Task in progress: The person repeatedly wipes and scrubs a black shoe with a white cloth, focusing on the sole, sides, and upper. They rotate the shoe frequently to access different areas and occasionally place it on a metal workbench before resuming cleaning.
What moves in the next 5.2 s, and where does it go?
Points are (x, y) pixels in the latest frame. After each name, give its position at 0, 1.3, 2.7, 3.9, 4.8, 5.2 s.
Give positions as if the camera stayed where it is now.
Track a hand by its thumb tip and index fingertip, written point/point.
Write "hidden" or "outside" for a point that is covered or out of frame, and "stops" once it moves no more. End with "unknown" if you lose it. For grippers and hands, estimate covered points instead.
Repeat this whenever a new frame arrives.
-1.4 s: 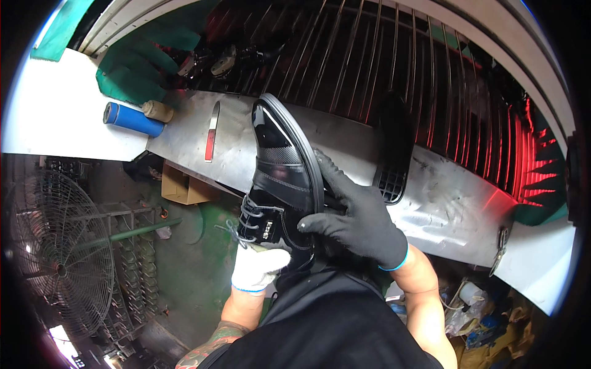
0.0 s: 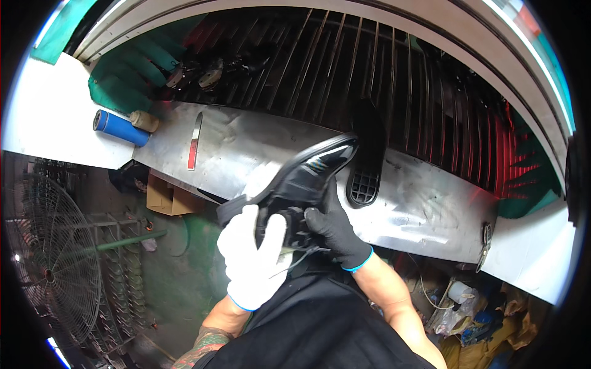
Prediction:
black lace-up dress shoe: (295, 194) (296, 221) (313, 168) (297, 208) (269, 207) (304, 201)
black rubber sole: (275, 180) (287, 185) (253, 171) (251, 199) (237, 191) (281, 205)
left hand: (283, 249)/(274, 219) (285, 194)/(278, 162) (216, 157)/(230, 121) (263, 232)/(245, 136) (219, 234)/(220, 183) (275, 243)/(263, 206)
right hand: (302, 207)/(315, 164) (288, 244)/(304, 179) (297, 197)/(324, 115) (288, 239)/(284, 171) (283, 217)/(266, 171) (315, 243)/(299, 214)

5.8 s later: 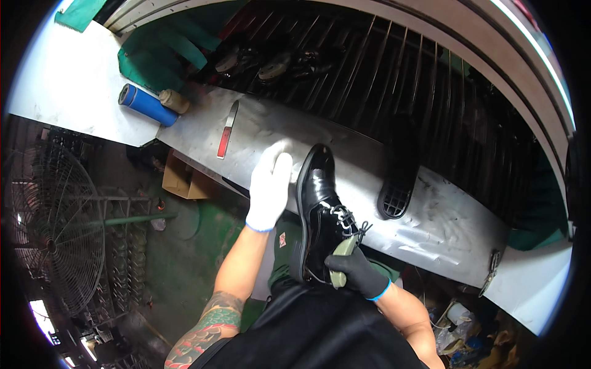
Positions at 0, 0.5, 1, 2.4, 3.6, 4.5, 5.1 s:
black lace-up dress shoe: (325, 217) (319, 201) (315, 217) (312, 225) (353, 208) hidden hidden
black rubber sole: (300, 217) (291, 199) (274, 181) (336, 226) (329, 199) hidden hidden
left hand: (293, 162)/(294, 154) (269, 144)/(277, 122) (277, 206)/(311, 174) (289, 253)/(299, 217) (333, 265)/(335, 229) (313, 197)/(314, 189) (332, 201)/(330, 195)
right hand: (323, 263)/(316, 239) (327, 272)/(333, 224) (336, 267)/(348, 212) (341, 203)/(341, 216) (350, 264)/(345, 240) (410, 84)/(413, 72) (356, 44)/(355, 33)

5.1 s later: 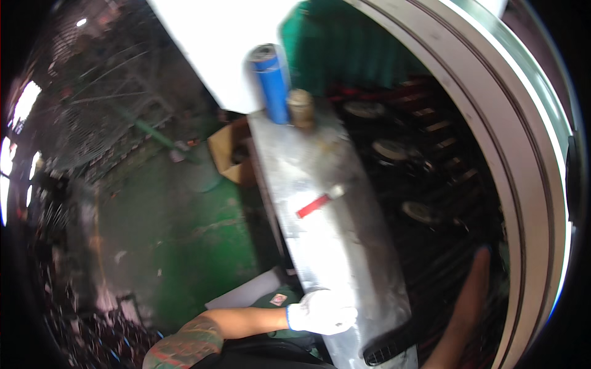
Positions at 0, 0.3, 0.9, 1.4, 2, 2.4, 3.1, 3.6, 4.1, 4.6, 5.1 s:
black lace-up dress shoe: (434, 218) (434, 218) (440, 228) (388, 306) (385, 305) (367, 314) (334, 339) (359, 368) (348, 356) (355, 368) (357, 350)
black rubber sole: (402, 339) (402, 339) (402, 339) (402, 339) (389, 326) (380, 322) (402, 357) (394, 342) (386, 332) (390, 343) (371, 340)
left hand: (347, 322)/(350, 317) (355, 301)/(364, 290) (414, 233)/(426, 204) (344, 319)/(357, 294) (355, 307)/(368, 285) (325, 317)/(355, 292) (302, 349)/(319, 318) (318, 355)/(342, 343) (322, 353)/(342, 340) (320, 353)/(342, 340) (298, 361)/(320, 318)
right hand: (468, 204)/(475, 194) (398, 277)/(405, 263) outside (426, 323)/(442, 313) (428, 316)/(432, 302) (419, 312)/(420, 298) (393, 358)/(427, 324) outside/(409, 341) unknown

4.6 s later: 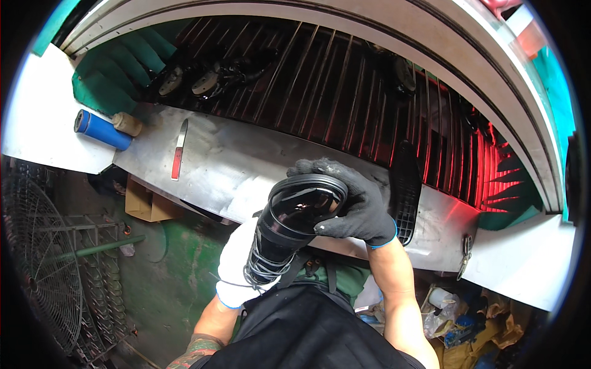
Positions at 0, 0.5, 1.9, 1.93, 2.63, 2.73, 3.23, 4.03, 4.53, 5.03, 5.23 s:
black lace-up dress shoe: (288, 229) (260, 209) (284, 235) (285, 234) (289, 240) (286, 243) (288, 227) (271, 237) (318, 201) (310, 194) (317, 193)
black rubber sole: (312, 182) (293, 197) (298, 190) (299, 188) (273, 224) (271, 228) (267, 233) (246, 202) (297, 194) (269, 192) (265, 192)
left hand: (285, 253)/(273, 221) (265, 274)/(245, 224) (267, 273)/(249, 235) (262, 265)/(246, 233) (282, 263)/(270, 210) (277, 257)/(274, 209) (269, 158)/(265, 138) (278, 214)/(235, 158) (275, 246)/(267, 208) (261, 182)/(255, 134) (222, 168)/(245, 134)
right hand: (313, 241)/(307, 163) (289, 248)/(279, 153) (345, 186)/(305, 173) (347, 186)/(306, 173) (288, 253)/(281, 209) (294, 253)/(279, 216) (280, 234)/(297, 183) (288, 237)/(288, 202) (352, 171)/(350, 157) (288, 224)/(325, 142) (299, 222)/(334, 148)

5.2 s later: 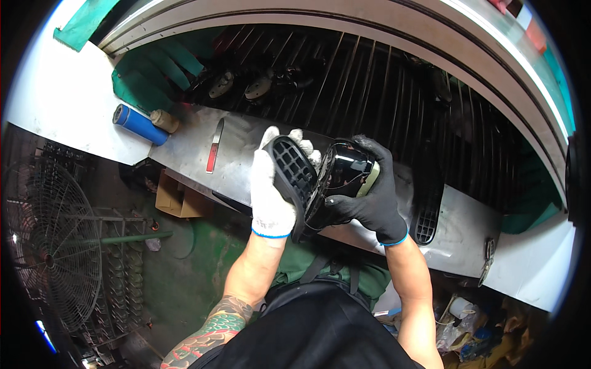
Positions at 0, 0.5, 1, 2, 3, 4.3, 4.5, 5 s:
black lace-up dress shoe: (342, 180) (342, 179) (333, 188) (299, 246) (313, 213) (317, 217) (316, 213) (321, 234)
black rubber sole: (294, 177) (299, 176) (304, 184) (289, 191) (289, 218) (267, 193) (270, 196) (297, 238)
left hand: (256, 152)/(277, 127) (271, 148)/(283, 122) (303, 172)/(298, 122) (257, 280)/(272, 249) (285, 192)/(289, 195) (292, 232)/(299, 167) (271, 199)/(298, 162) (273, 175)/(277, 170)
right hand: (324, 206)/(357, 139) (327, 203)/(357, 137) (315, 219)/(350, 151) (305, 259)/(293, 221) (311, 262)/(305, 244) (337, 259)/(339, 204) (345, 266)/(344, 205) (324, 278)/(317, 257)

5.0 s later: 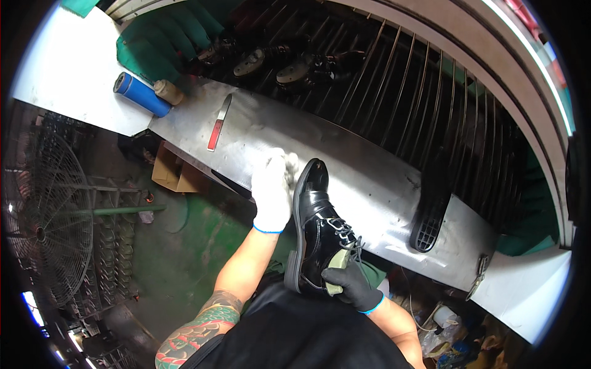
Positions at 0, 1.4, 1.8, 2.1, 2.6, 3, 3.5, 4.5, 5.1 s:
black lace-up dress shoe: (321, 229) (430, 80) hidden hidden hidden hidden hidden hidden hidden
black lace-up dress shoe: (316, 69) (316, 69) (316, 69) (316, 69) (316, 69) (327, 74) (253, 187) (293, 199) (320, 192)
black rubber sole: (432, 203) (432, 203) (432, 203) (432, 203) (410, 181) (376, 178) stops
black rubber sole: hidden hidden hidden hidden hidden (431, 211) (418, 212) (343, 150) (337, 155)
left hand: (278, 161)/(283, 157) (299, 191)/(302, 189) (303, 197)/(301, 197) (305, 199)/(303, 194) (294, 111)/(293, 81) (312, 86)/(318, 80) (232, 234)/(281, 208) (292, 242)/(270, 203) (304, 237)/(294, 199)
right hand: (319, 275)/(314, 252) (421, 104)/(421, 94) (382, 61)/(381, 54) (373, 43)/(372, 37) (409, 204)/(402, 190) (440, 175)/(445, 164) (443, 152)/(447, 140) (355, 161)/(356, 116) (336, 209)/(345, 138)

